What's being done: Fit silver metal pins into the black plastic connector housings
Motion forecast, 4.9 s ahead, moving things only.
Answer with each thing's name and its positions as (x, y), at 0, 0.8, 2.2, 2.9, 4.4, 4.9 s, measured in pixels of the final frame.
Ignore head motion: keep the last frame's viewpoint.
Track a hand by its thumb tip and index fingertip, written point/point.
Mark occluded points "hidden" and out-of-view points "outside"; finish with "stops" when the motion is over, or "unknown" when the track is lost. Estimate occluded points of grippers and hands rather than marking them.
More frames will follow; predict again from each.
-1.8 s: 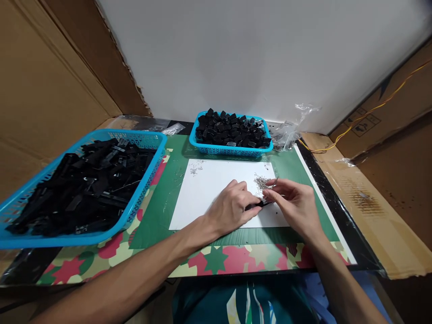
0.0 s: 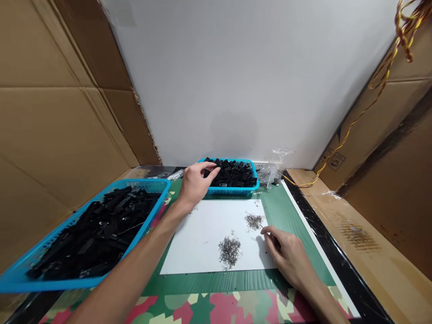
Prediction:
black plastic connector housing: hidden hidden (166, 196) (229, 212) (233, 210) (239, 210)
thin metal pick tool: (273, 239) (273, 239) (252, 247) (259, 212) hidden hidden
left hand: (220, 169)/(218, 167) (201, 175)/(204, 175) (164, 180)/(171, 185) (240, 214)/(238, 200) (241, 216)/(246, 213) (241, 214)/(243, 216)
right hand: (268, 236)/(262, 239) (271, 238)/(261, 231) (248, 248)/(248, 255) (248, 216)/(252, 217) (250, 214)/(250, 216) (255, 211)/(255, 212)

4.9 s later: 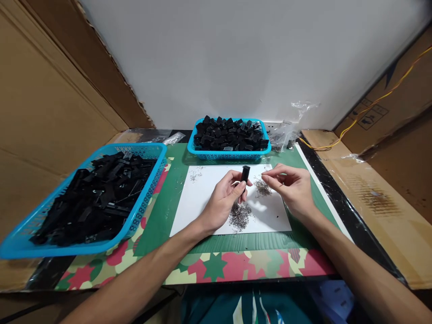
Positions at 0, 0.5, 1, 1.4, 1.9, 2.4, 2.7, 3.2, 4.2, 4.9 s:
black plastic connector housing: (245, 176) (256, 189) (262, 194) (262, 194) (263, 197) (262, 199) (266, 201) (269, 204) (256, 212) (263, 209)
thin metal pick tool: hidden hidden hidden (280, 219) (285, 222) (284, 222) (286, 221) (290, 219) (271, 194) (283, 187)
left hand: (248, 181)/(249, 182) (258, 197)/(264, 185) (265, 212)/(262, 193) (261, 209)/(259, 185) (260, 211)/(262, 190) (264, 220)/(260, 197) (271, 220)/(255, 209) (265, 215)/(265, 208) (263, 214)/(261, 213) (264, 215)/(262, 210)
right hand: (264, 177)/(263, 178) (271, 186)/(273, 189) (268, 199)/(271, 203) (266, 211)/(261, 212) (266, 214)/(261, 214) (265, 215)/(259, 217) (274, 210)/(264, 212) (275, 212)/(269, 213) (264, 194)/(267, 201) (277, 190)/(274, 194)

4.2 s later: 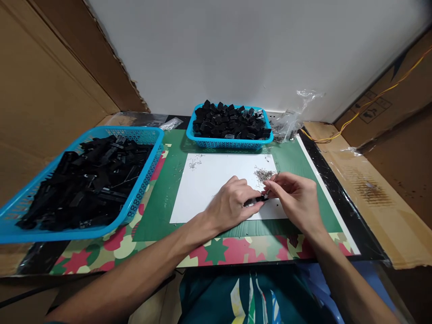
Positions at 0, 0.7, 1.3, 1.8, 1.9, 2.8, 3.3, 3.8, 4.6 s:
black plastic connector housing: (257, 200) (264, 197) (263, 196) (267, 193) (267, 193) (266, 194) (267, 196) (278, 189) (278, 190)
thin metal pick tool: (273, 182) (285, 175) (276, 202) (282, 197) (282, 197) hidden hidden hidden hidden
left hand: (263, 202)/(260, 201) (264, 203)/(262, 198) (263, 203)/(260, 200) (265, 201)/(262, 201) (265, 202)/(261, 201) (264, 203)/(262, 202) (265, 204)/(261, 202) (264, 208)/(273, 205) (265, 206)/(270, 205)
right hand: (266, 182)/(268, 189) (279, 178)/(275, 182) (271, 200)/(266, 202) (271, 199)/(269, 204) (272, 200)/(271, 204) (270, 202)/(266, 204) (273, 200)/(269, 203) (279, 208)/(278, 211) (280, 207)/(271, 205)

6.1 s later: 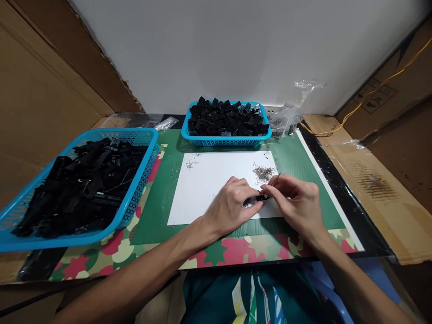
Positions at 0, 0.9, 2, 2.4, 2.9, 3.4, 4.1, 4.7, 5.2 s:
black plastic connector housing: (258, 198) (255, 199) (266, 181) (222, 159) (235, 160) (240, 158) (246, 161) (260, 167) (253, 161)
thin metal pick tool: (274, 183) (273, 180) (309, 155) (267, 174) (257, 179) (259, 175) (267, 174) (268, 176) (269, 178)
left hand: (262, 201)/(263, 199) (260, 202)/(259, 201) (257, 184)/(254, 183) (225, 154)/(221, 159) (234, 162)/(229, 157) (241, 171)/(247, 169) (246, 175)/(251, 173) (258, 182)/(257, 183) (256, 175)/(251, 178)
right hand: (265, 186)/(270, 195) (264, 182)/(268, 189) (309, 140)/(304, 141) (267, 172)/(259, 173) (252, 183)/(252, 186) (259, 175)/(258, 179) (258, 175)/(259, 178) (256, 180)/(254, 180) (256, 174)/(256, 179)

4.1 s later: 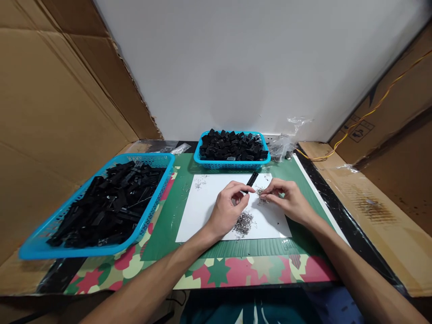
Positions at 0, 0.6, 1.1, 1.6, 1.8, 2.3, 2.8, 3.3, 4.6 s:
black plastic connector housing: (250, 182) (263, 187) (257, 182) (259, 183) (257, 182) (259, 189) (266, 202) (265, 213) (266, 215)
thin metal pick tool: (270, 194) (270, 196) (271, 197) (272, 196) (272, 196) (281, 194) (289, 193) (284, 210) (283, 214)
left hand: (251, 194)/(256, 193) (261, 200)/(260, 202) (259, 194)/(255, 197) (260, 197)/(257, 198) (259, 195)/(256, 197) (256, 202)/(258, 203) (263, 211)/(266, 199) (269, 221)/(272, 216) (271, 224)/(273, 219)
right hand: (262, 195)/(263, 198) (259, 199)/(258, 199) (259, 193)/(259, 198) (258, 193)/(258, 197) (261, 192)/(260, 195) (261, 198)/(258, 200) (278, 191)/(281, 197) (274, 207)/(277, 212) (271, 209)/(277, 217)

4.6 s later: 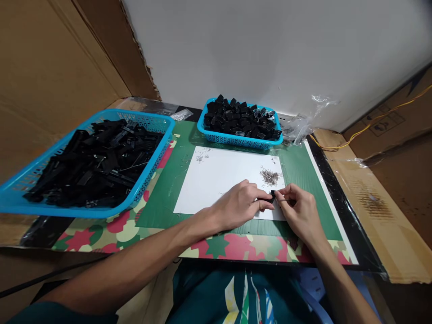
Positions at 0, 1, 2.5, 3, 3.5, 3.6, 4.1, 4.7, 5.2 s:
black plastic connector housing: (268, 197) (270, 196) (246, 114) hidden hidden hidden hidden hidden hidden
black plastic connector housing: hidden hidden hidden hidden hidden hidden (58, 153) (232, 151) (251, 164)
thin metal pick tool: (286, 198) (287, 186) (274, 193) (264, 200) (263, 202) (263, 202) (268, 201) (270, 197) (268, 197)
left hand: (273, 206)/(275, 201) (272, 205)/(274, 202) (256, 115)/(255, 113) (244, 111)/(243, 103) (113, 153)/(111, 158) (117, 166)/(114, 168) (86, 155)/(91, 144) (246, 145)/(235, 153) (249, 159)/(244, 162)
right hand: (275, 191)/(278, 200) (283, 182)/(284, 186) (275, 193)/(269, 196) (264, 203)/(259, 206) (259, 204)/(259, 209) (261, 203)/(260, 209) (264, 202)/(262, 207) (265, 199)/(265, 203) (263, 201)/(259, 202)

